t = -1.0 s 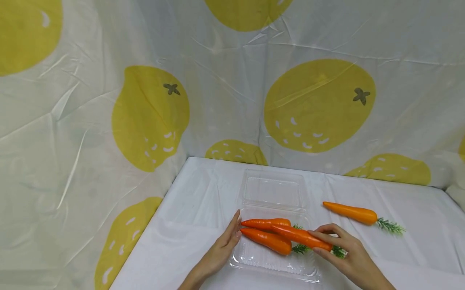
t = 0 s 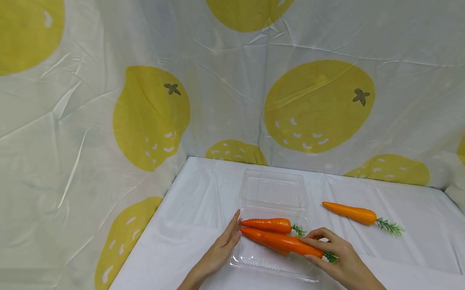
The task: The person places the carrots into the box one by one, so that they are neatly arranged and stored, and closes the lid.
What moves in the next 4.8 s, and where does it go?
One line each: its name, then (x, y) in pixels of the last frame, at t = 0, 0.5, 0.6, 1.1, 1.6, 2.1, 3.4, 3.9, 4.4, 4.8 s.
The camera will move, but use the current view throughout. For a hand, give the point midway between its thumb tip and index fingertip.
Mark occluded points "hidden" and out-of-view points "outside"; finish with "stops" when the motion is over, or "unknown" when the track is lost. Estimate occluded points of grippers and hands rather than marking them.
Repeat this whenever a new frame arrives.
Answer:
dark orange carrot: (294, 245) (286, 250) (284, 250) (279, 254) (275, 258) (273, 262) stops
right hand: (297, 249) (290, 253) (289, 254) (282, 257) (278, 260) (275, 263) (274, 262) (274, 262) (275, 263) (280, 259)

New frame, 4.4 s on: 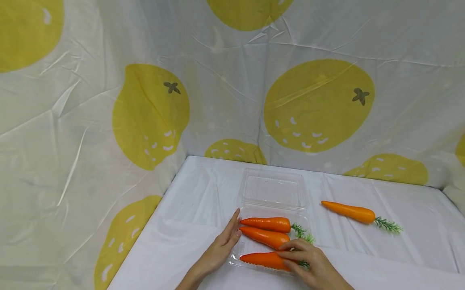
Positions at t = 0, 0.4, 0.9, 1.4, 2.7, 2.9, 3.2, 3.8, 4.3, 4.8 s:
right hand: (274, 261) (279, 258) (288, 248) (303, 235) (343, 216) (341, 219) (333, 226) (331, 223) (341, 215) (344, 212)

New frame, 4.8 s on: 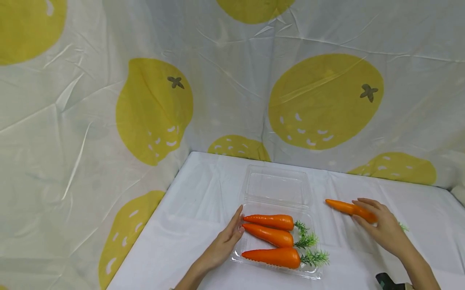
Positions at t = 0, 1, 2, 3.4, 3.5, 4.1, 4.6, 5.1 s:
light orange carrot: (355, 211) (353, 211) (352, 211) (351, 213) (351, 213) (347, 208) (335, 210) (326, 216)
right hand: (348, 211) (350, 213) (352, 215) (349, 217) (349, 216) (344, 211) (336, 216) (329, 222)

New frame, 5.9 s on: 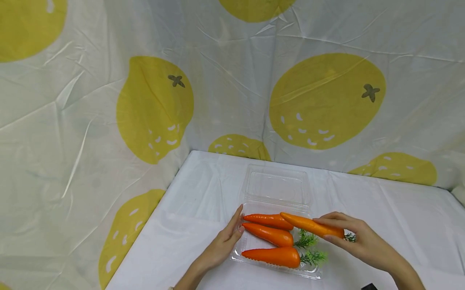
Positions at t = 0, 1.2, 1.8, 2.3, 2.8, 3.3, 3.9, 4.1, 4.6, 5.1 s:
light orange carrot: (314, 226) (303, 232) (293, 236) (286, 240) (280, 241) (274, 243) stops
right hand: (315, 231) (303, 237) (293, 239) (286, 243) (278, 245) (272, 247) (269, 248) (268, 249) (265, 247) (268, 243)

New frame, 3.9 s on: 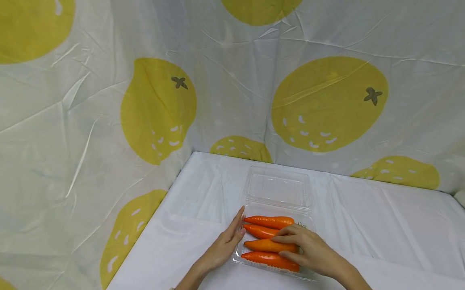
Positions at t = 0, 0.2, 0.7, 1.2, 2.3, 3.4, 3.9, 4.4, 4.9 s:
right hand: (270, 250) (269, 250) (267, 248) (269, 245) (282, 233) (299, 217) (310, 207) (316, 200) (315, 196)

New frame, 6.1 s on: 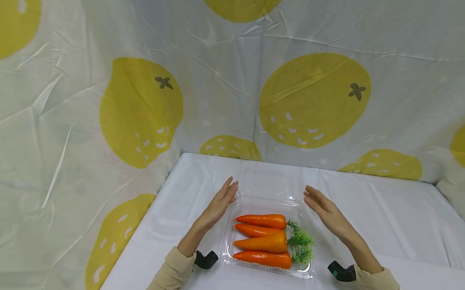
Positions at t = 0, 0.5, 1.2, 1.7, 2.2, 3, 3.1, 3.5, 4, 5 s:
clear plastic box with hinged lid: (270, 215) (270, 213) (271, 213) (272, 212) (272, 212) (273, 216) (273, 217) (274, 222) (274, 229) (274, 235)
left hand: (229, 183) (230, 182) (232, 184) (230, 182) (230, 181) (228, 183) (228, 183) (228, 186) (226, 193) (224, 219)
right hand: (302, 193) (304, 192) (307, 191) (310, 189) (313, 187) (318, 189) (318, 190) (320, 196) (322, 209) (320, 233)

